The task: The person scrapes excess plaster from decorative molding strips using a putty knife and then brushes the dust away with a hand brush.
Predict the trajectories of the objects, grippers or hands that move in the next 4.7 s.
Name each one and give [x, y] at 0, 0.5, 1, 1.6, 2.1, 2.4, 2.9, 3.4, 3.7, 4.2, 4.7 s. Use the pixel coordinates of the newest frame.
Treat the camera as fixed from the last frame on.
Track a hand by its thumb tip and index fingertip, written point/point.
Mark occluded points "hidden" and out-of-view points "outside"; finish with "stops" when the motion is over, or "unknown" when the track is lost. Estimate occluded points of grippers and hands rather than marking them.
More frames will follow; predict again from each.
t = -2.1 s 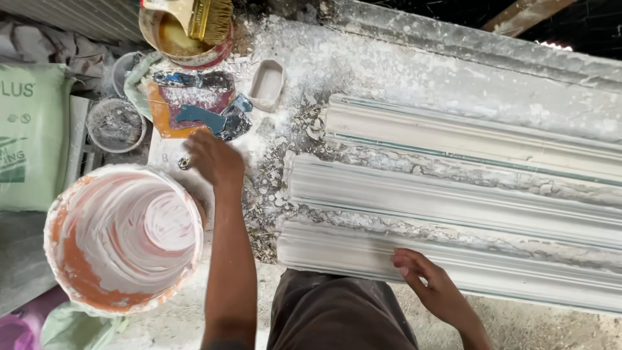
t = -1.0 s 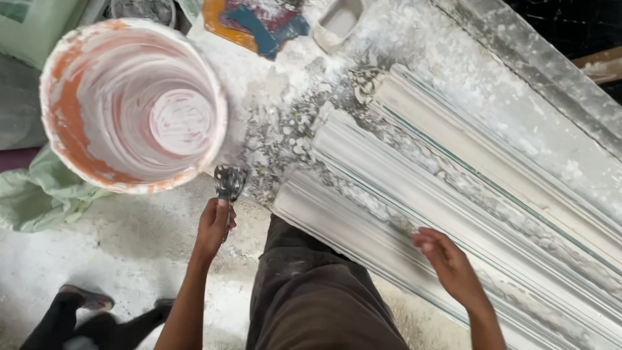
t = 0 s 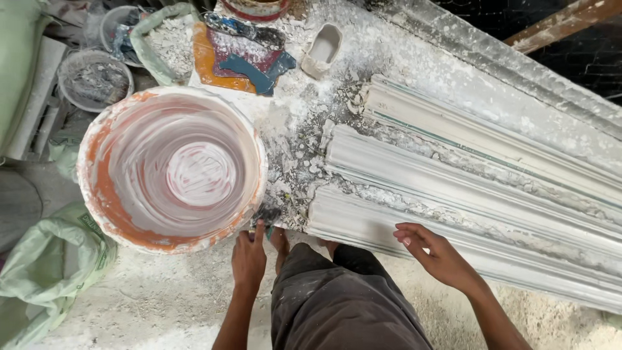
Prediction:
putty knife with purple handle: [259, 227] [249, 304] [309, 288] [365, 121] [364, 112] [370, 105] [372, 102] [372, 97] [367, 99] [369, 101] [370, 89]
left hand: [256, 248]/[262, 218] [263, 315]/[253, 311] [318, 297]/[317, 302] [363, 143]/[363, 130] [357, 135]/[360, 122] [368, 127]/[367, 122] [367, 126]/[368, 117] [372, 116]/[368, 112] [361, 121]/[361, 111] [361, 119]/[362, 108] [363, 104]/[363, 99]
right hand: [408, 246]/[397, 234] [417, 143]/[406, 143] [349, 106]/[357, 108] [400, 79]/[390, 89] [391, 93]/[396, 94] [393, 93]/[393, 86] [386, 97]/[390, 95] [385, 98]/[393, 104] [388, 94]/[393, 99] [392, 90]/[393, 90] [380, 92]/[391, 95]

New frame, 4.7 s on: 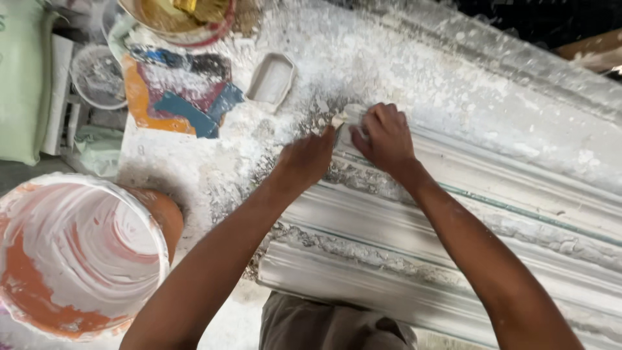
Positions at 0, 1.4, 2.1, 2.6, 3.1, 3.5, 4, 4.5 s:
putty knife with purple handle: [333, 136] [323, 140] [319, 134] [319, 146] [315, 141] [334, 149] [321, 148] [317, 140]
left hand: [324, 155]/[329, 143] [343, 155]/[344, 141] [332, 155]/[332, 126] [321, 157]/[315, 152] [320, 154]/[313, 151] [343, 176]/[338, 157] [327, 162]/[316, 156] [321, 146]/[317, 142]
right hand: [353, 132]/[368, 137] [369, 134]/[379, 153] [366, 132]/[372, 146] [366, 127]/[374, 144] stops

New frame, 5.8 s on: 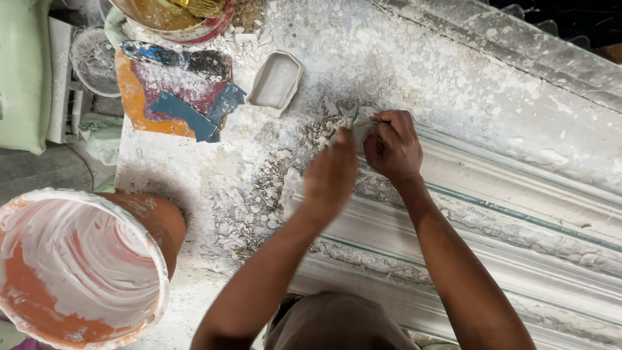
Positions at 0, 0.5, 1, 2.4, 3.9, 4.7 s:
putty knife with purple handle: [347, 138] [338, 132] [324, 135] [468, 167] [426, 155] outside
left hand: [351, 164]/[344, 151] [339, 145]/[330, 136] [343, 143]/[343, 140] [460, 180]/[463, 174] [403, 164]/[436, 153] outside
right hand: [374, 132]/[381, 149] [375, 133]/[384, 151] [381, 138]/[380, 144] [518, 201]/[508, 194] [617, 259]/outside [613, 270]/outside

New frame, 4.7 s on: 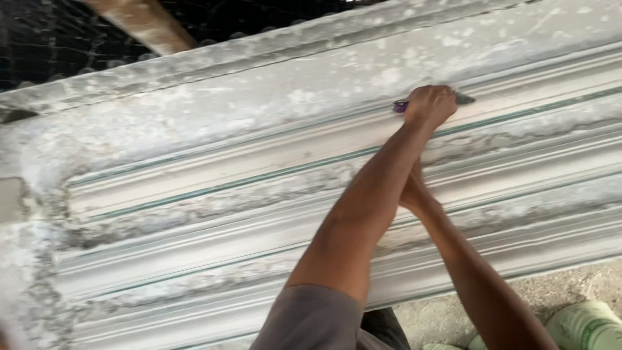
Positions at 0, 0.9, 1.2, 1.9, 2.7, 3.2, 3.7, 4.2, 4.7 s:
putty knife with purple handle: [439, 101] outside outside outside outside outside outside outside outside
left hand: [450, 90]/[445, 92] outside outside outside outside outside outside outside outside
right hand: [373, 173]/[398, 144] [526, 131]/[545, 103] outside outside outside outside outside outside outside

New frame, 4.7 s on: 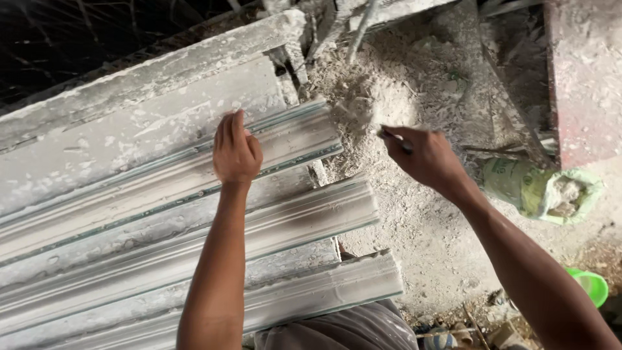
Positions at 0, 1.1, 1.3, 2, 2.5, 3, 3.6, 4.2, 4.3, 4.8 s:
putty knife with purple handle: [383, 133] [359, 160] [385, 188] outside outside outside outside outside outside outside
left hand: [246, 137]/[244, 117] [248, 131]/[235, 111] [248, 152]/[234, 128] outside outside outside outside outside outside outside
right hand: [388, 150]/[381, 138] [367, 165]/[367, 171] [381, 184]/[383, 179] outside outside outside outside outside outside outside

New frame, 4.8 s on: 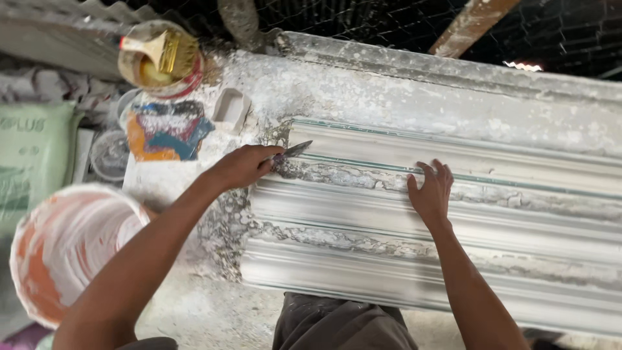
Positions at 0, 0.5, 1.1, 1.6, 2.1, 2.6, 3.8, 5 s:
putty knife with purple handle: [281, 156] [278, 140] [305, 144] [374, 154] [360, 153] [559, 179] outside outside
left hand: [271, 166]/[284, 155] [263, 143]/[273, 144] [289, 150]/[302, 151] [365, 161]/[377, 160] [352, 158]/[357, 158] [556, 185]/[554, 186] outside outside
right hand: [411, 182]/[420, 170] [428, 204]/[427, 204] [413, 202]/[407, 196] [433, 212]/[425, 203] [505, 289]/[500, 278] [613, 300]/[608, 292] outside outside

